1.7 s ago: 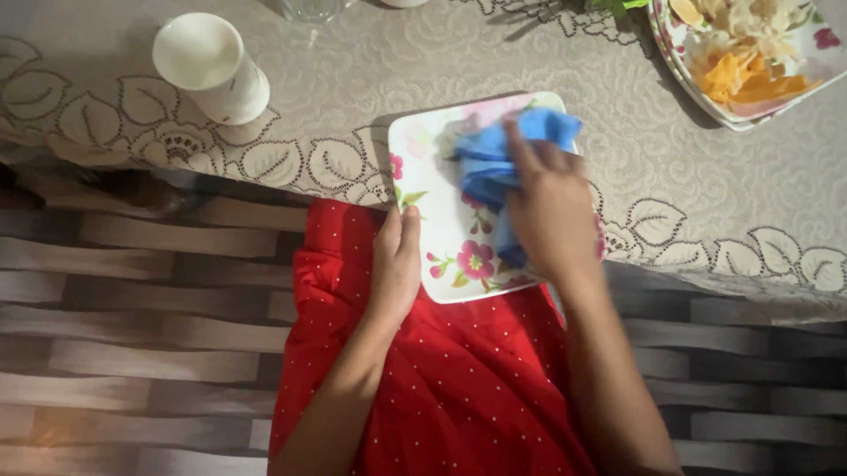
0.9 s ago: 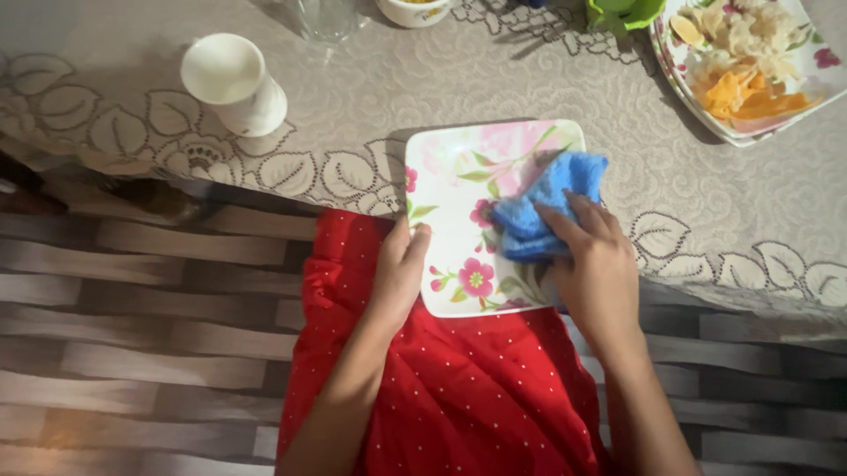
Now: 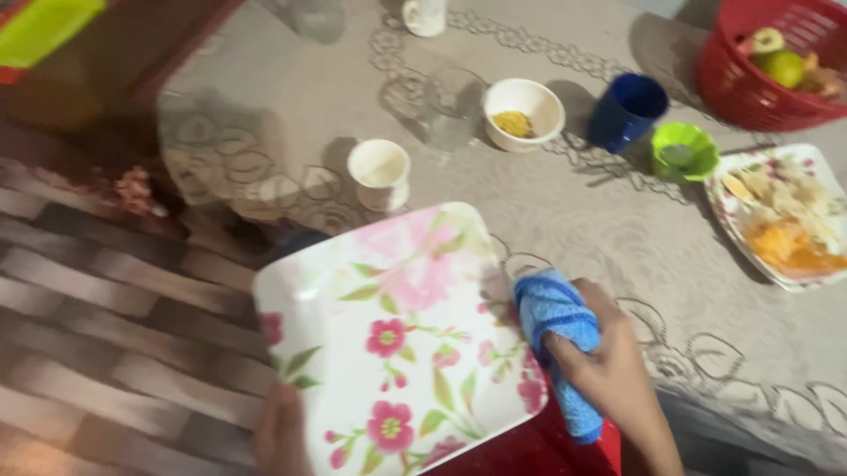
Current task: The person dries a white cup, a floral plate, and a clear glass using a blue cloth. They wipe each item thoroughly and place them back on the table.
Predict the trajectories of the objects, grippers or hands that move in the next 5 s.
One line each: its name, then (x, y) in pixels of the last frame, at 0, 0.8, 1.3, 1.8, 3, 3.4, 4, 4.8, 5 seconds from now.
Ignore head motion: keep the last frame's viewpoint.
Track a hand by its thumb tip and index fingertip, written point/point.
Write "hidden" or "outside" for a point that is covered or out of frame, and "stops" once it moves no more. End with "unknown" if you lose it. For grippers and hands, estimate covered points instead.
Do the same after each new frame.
square floral plate: (401, 341) (437, 285) (685, 334) outside outside stops
blue cloth: (559, 337) (566, 365) (748, 470) outside (739, 320) (674, 327) (658, 309) (687, 277) (740, 256)
clear glass mug: (447, 114) (447, 114) (447, 114) (447, 114) (447, 114) (447, 114) (447, 114) (445, 115) (470, 141)
left hand: (294, 376)/(323, 364) (359, 314)/(362, 295) (591, 347)/(588, 323) (824, 359)/(801, 354) (707, 247)/(700, 243) (736, 248)/(721, 241) (501, 115)/(479, 91) (485, 129)/(409, 117) (517, 157)/(447, 131)
right hand: (555, 340)/(563, 297) (543, 338)/(537, 320) (733, 438)/(727, 432) outside (747, 340)/(791, 312) (695, 327)/(689, 256) (688, 315)/(673, 293) outside/(809, 232) outside

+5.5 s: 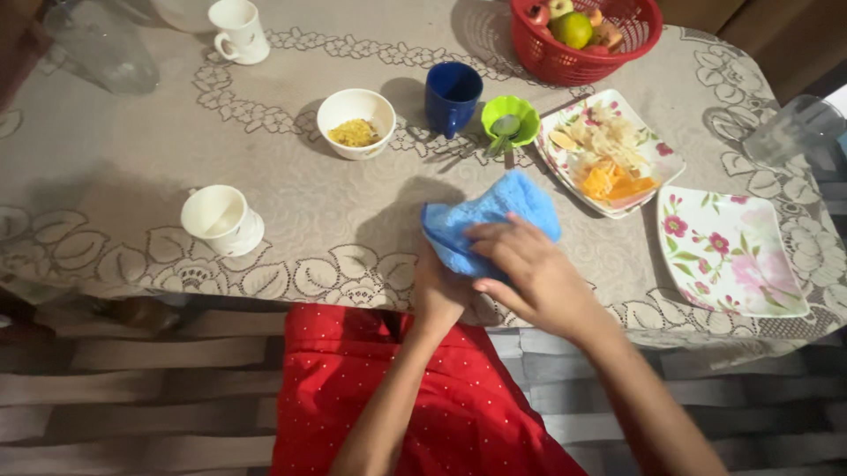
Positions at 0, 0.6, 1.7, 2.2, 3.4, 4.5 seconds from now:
blue cloth: (490, 222) (483, 224) (489, 241) (456, 270) (474, 249) (537, 254)
left hand: (487, 257)/(456, 224) (472, 268)/(451, 237) (471, 268)/(441, 232) (481, 274)/(470, 244) (439, 275)/(467, 255) (487, 208)/(456, 169)
right hand: (477, 289)/(480, 253) (451, 264)/(468, 257) (468, 287)/(478, 273) (458, 244)/(448, 216) (422, 320)/(453, 269) (588, 175)/(584, 157)

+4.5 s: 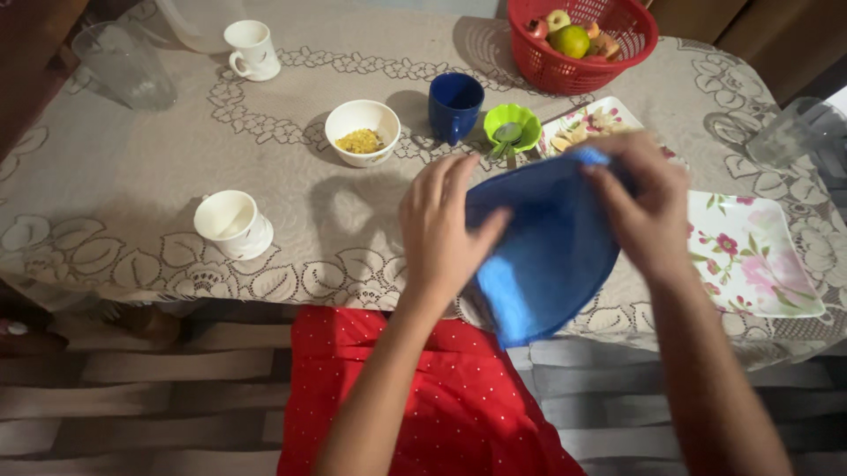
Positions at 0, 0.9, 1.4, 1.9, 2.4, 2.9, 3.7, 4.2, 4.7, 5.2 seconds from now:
blue cloth: (543, 249) (478, 264) (484, 266) (481, 250) (479, 246) (482, 244) (482, 247) (481, 245) (483, 232) (480, 235)
left hand: (494, 206)/(463, 170) (429, 346)/(424, 321) (466, 234)/(479, 209) (437, 240)/(457, 222) (399, 218)/(412, 199) (483, 261)/(472, 192) (495, 292)/(449, 198) (499, 285)/(445, 207) (486, 262)/(453, 216) (480, 259)/(452, 216)
right hand: (588, 172)/(583, 155) (619, 329)/(604, 294) (485, 229)/(480, 203) (519, 231)/(493, 219) (549, 236)/(559, 214) (464, 280)/(516, 196) (461, 284)/(502, 222) (474, 305)/(497, 251) (441, 269)/(470, 212) (452, 278)/(466, 243)

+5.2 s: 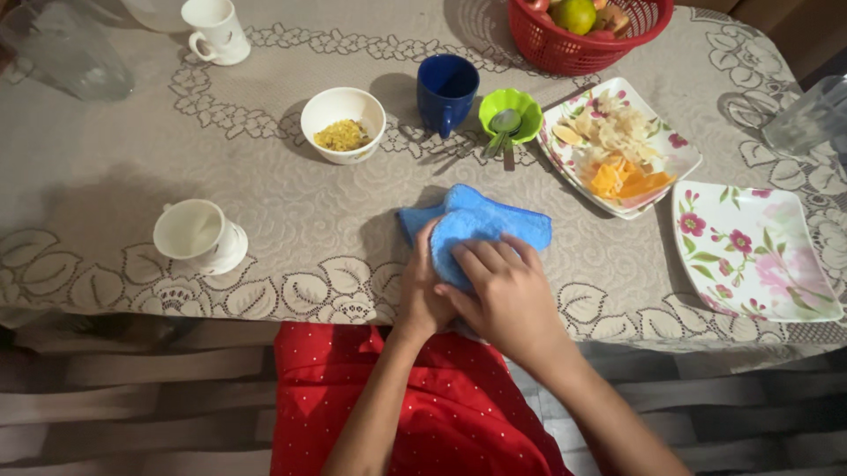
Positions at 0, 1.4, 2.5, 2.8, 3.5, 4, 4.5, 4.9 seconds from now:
blue cloth: (474, 238) (469, 251) (468, 244) (470, 245) (466, 244) (443, 260) (447, 255) (451, 254)
bunch of metal spoons: (502, 134) (502, 134) (502, 134) (502, 134) (502, 134) (458, 158) (481, 165) (534, 183)
small green fluted bowl: (510, 116) (510, 116) (510, 116) (498, 135) (518, 95) stops
left hand: (474, 263)/(441, 216) (475, 291)/(449, 259) (484, 293)/(453, 261) (484, 291)/(455, 256) (486, 290)/(449, 255) (466, 296)/(439, 276) (468, 299)/(438, 272) (476, 295)/(440, 275)
right hand: (443, 290)/(458, 249) (488, 215)/(502, 190) (509, 168)/(503, 164) (516, 112)/(524, 105) (548, 101)/(556, 100) (432, 174)/(485, 150) (479, 165)/(495, 163) (527, 176)/(522, 180)

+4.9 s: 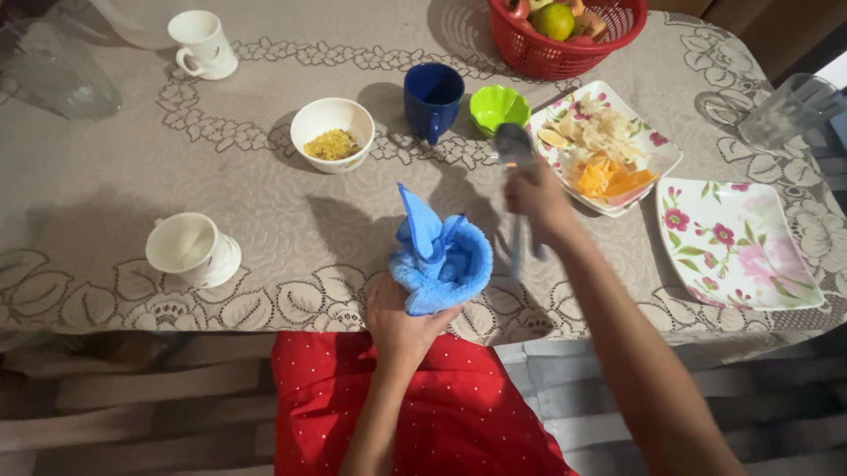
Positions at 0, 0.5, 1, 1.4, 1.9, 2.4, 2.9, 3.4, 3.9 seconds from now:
blue cloth: (441, 258) (456, 244) (456, 244) (456, 244) (441, 240) (450, 227) (486, 230) (542, 246) (517, 349)
clear glass mug: hidden hidden hidden hidden (437, 291) (434, 269) (432, 249) (452, 244) (452, 244)
bunch of metal spoons: (519, 185) (741, 242) (717, 226) (734, 232) stops
left hand: (466, 297)/(431, 279) (668, 342)/(635, 284) (698, 235)/(693, 234) (705, 234)/(709, 232) (455, 304)/(421, 236) (456, 283)/(425, 252) (472, 279)/(432, 236) (478, 294)/(420, 208) (547, 296)/(527, 272)
right hand: (512, 179)/(508, 183) (722, 235)/(717, 240) (735, 239)/(746, 238) (718, 228)/(741, 204) (456, 293)/(447, 239) (441, 251)/(451, 261) (528, 215)/(503, 204) (597, 168)/(572, 163) (555, 264)/(558, 245)

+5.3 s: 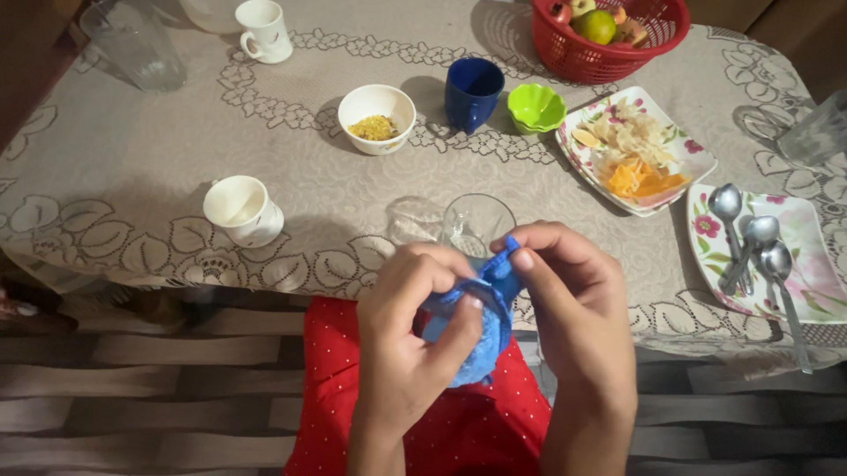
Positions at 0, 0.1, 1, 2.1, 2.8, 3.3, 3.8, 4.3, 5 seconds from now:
blue cloth: (474, 321) (469, 322) (486, 311) (492, 312) (554, 290) (498, 312) (511, 273) (468, 225) (597, 194)
left hand: (476, 295)/(449, 296) (476, 294)/(445, 298) (431, 327)/(388, 296) (506, 316)/(480, 280) (475, 302)/(459, 255) (499, 307)/(477, 283) (483, 262)/(471, 244) (484, 258)/(466, 235) (501, 265)/(448, 218)
right hand: (514, 260)/(504, 250) (504, 275)/(499, 259) (597, 257)/(602, 237) (513, 291)/(510, 270) (645, 249)/(656, 250) (536, 302)/(527, 282) (564, 319)/(539, 229) (489, 256)/(447, 202) (595, 230)/(577, 208)

